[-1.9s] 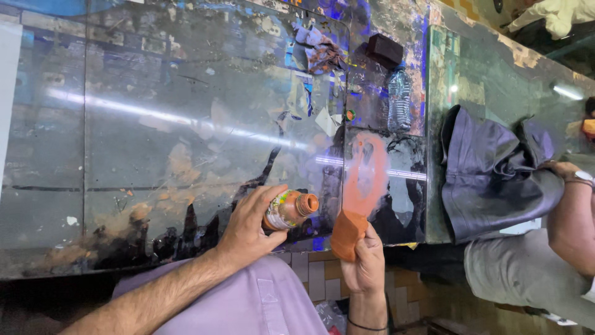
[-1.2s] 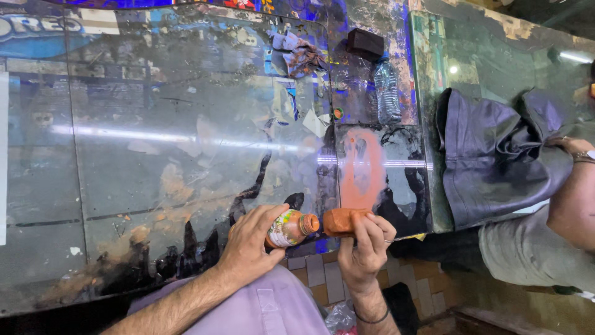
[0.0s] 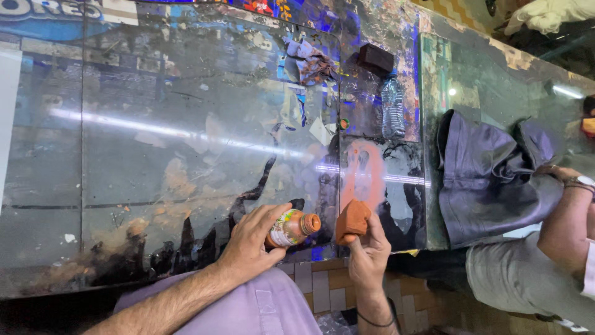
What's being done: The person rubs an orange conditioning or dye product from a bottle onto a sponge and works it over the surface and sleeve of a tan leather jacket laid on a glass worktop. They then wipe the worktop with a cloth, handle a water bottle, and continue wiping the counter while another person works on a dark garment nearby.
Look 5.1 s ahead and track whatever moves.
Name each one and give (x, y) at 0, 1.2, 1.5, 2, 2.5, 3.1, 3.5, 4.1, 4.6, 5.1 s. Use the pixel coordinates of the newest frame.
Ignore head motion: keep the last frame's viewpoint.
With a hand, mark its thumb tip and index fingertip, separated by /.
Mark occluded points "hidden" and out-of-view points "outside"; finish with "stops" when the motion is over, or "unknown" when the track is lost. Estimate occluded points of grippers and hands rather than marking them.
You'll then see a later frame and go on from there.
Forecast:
small bottle of orange dye: (289, 229) (291, 228) (293, 235) (291, 233) (278, 221) (283, 227) (281, 222) (275, 218) (289, 232) (287, 237)
orange sponge: (353, 221) (346, 227) (332, 231) (336, 240) (331, 240) (318, 239) (339, 247) (331, 233) (343, 231) (324, 233)
left hand: (282, 250)/(288, 203) (284, 250)/(291, 203) (287, 255)/(296, 210) (289, 246)/(289, 210) (276, 227)/(284, 202) (284, 246)/(289, 206) (282, 238)/(287, 204) (276, 234)/(276, 197) (287, 250)/(291, 210) (287, 254)/(291, 213)
right hand: (346, 234)/(363, 208) (348, 237)/(354, 221) (330, 244)/(332, 233) (334, 249)/(347, 233) (330, 252)/(338, 238) (313, 246)/(317, 242) (350, 253)/(349, 232) (329, 245)/(345, 218) (334, 235)/(347, 223) (324, 242)/(329, 232)

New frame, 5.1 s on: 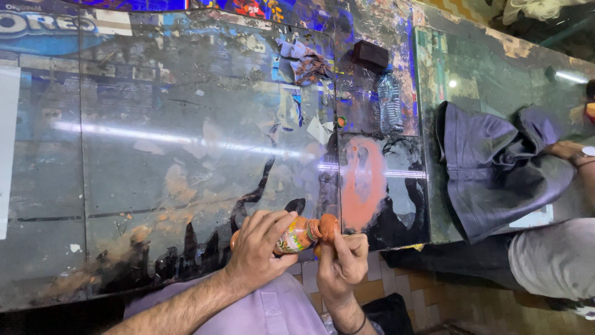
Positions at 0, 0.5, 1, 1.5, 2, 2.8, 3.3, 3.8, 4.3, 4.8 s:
small bottle of orange dye: (290, 235) (291, 240) (292, 240) (292, 231) (279, 231) (269, 224) (281, 216) (285, 209) (266, 201) (249, 198)
orange sponge: (327, 230) (337, 231) (342, 230) (350, 232) (341, 234) (305, 223) (347, 210) (337, 216) (357, 89) (349, 52)
left hand: (291, 253)/(293, 211) (291, 255)/(294, 216) (291, 257)/(296, 218) (291, 249)/(292, 208) (287, 252)/(285, 204) (281, 242)/(269, 199) (290, 232)/(280, 191) (293, 225)/(283, 183) (280, 213)/(261, 175) (263, 207)/(240, 176)
right hand: (328, 239)/(332, 228) (340, 247)/(329, 233) (341, 246)/(331, 236) (354, 239)/(354, 221) (348, 235)/(345, 212) (311, 230)/(320, 214) (363, 216)/(353, 198) (337, 221)/(337, 209) (365, 87)/(367, 83) (370, 39)/(356, 46)

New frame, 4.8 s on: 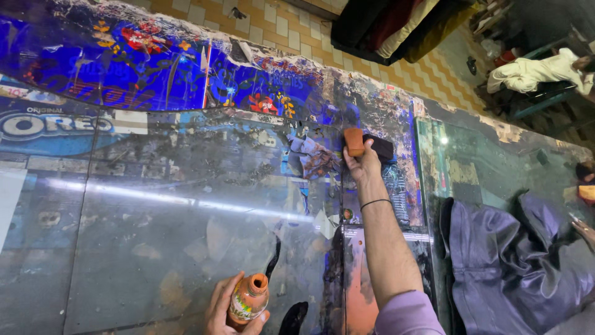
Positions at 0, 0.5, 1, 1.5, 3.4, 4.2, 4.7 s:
small bottle of orange dye: (248, 301) (251, 301) (250, 299) (228, 321) (178, 308) outside outside
stained purple rag: (313, 157) (313, 157) (315, 154) (303, 208) (293, 237) stops
green bottle cap: (347, 214) (347, 214) (347, 214) (347, 214) (275, 298) outside outside
left hand: (263, 312)/(240, 275) (264, 310)/(243, 274) (266, 308)/(244, 272) outside/(221, 291) (194, 332)/(191, 284) outside outside
right hand: (375, 134)/(361, 136) (362, 143)/(363, 151) (312, 159)/(315, 157) (299, 199)/(307, 201) (283, 299)/(284, 292) outside outside

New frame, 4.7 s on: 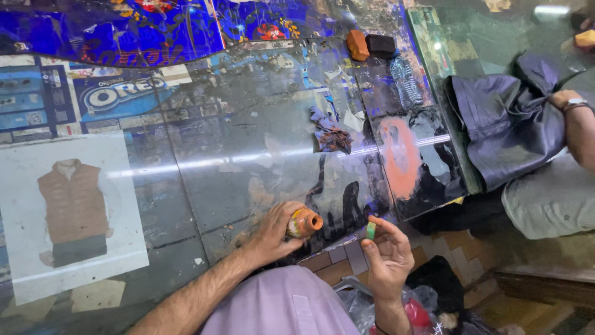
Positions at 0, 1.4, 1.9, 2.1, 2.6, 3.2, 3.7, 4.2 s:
green bottle cap: (370, 230) (367, 247) stops
right hand: (365, 241)/(383, 222) (359, 255)/(377, 238) (359, 255)/(376, 238) stops

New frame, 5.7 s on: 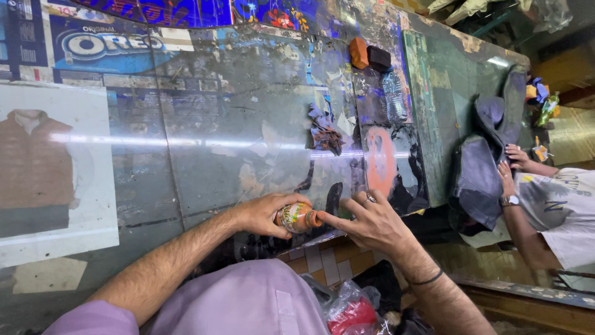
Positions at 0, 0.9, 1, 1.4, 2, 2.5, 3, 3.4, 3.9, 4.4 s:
small bottle of orange dye: (295, 218) (295, 221) (296, 224) (294, 225) (293, 220) (289, 219) (286, 218) (287, 215) (286, 211) (284, 206)
green bottle cap: hidden hidden hidden hidden (331, 240) (321, 262) (326, 277) (330, 276) (320, 252) (307, 245)
left hand: (288, 238)/(309, 205) (289, 241)/(304, 206) (289, 241)/(303, 208) (290, 244)/(306, 204) (302, 234)/(300, 205) (307, 235)/(310, 210) (308, 233)/(310, 214) (308, 226)/(311, 207) (302, 219)/(296, 195) (305, 216)/(295, 190)
right hand: (347, 226)/(319, 211) (341, 244)/(320, 221) (340, 245)/(320, 222) (337, 248)/(317, 223) (330, 251)/(323, 222) (322, 272)/(314, 244) (330, 281)/(316, 235) (333, 285)/(326, 229) (314, 261)/(337, 210) (300, 253)/(319, 206)

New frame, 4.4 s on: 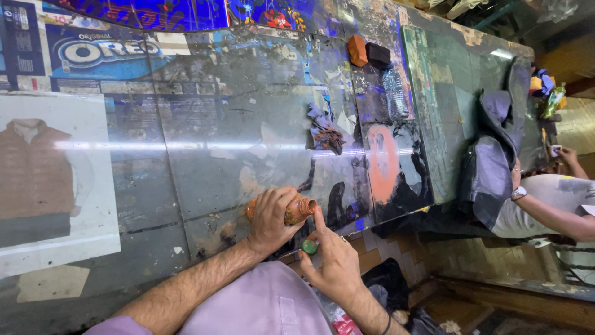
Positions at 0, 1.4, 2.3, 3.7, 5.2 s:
small bottle of orange dye: (285, 207) (290, 208) (302, 201) (299, 203) (292, 210)
green bottle cap: (310, 247) (300, 264) (356, 237) (347, 246) (329, 214)
left hand: (306, 217)/(296, 191) (310, 216)/(299, 192) (312, 216)/(308, 185) (303, 216)/(300, 188) (302, 222)/(303, 197)
right hand: (303, 255)/(320, 206) (304, 272)/(307, 208) (346, 240)/(373, 201) (340, 246)/(383, 222) (325, 226)/(362, 195)

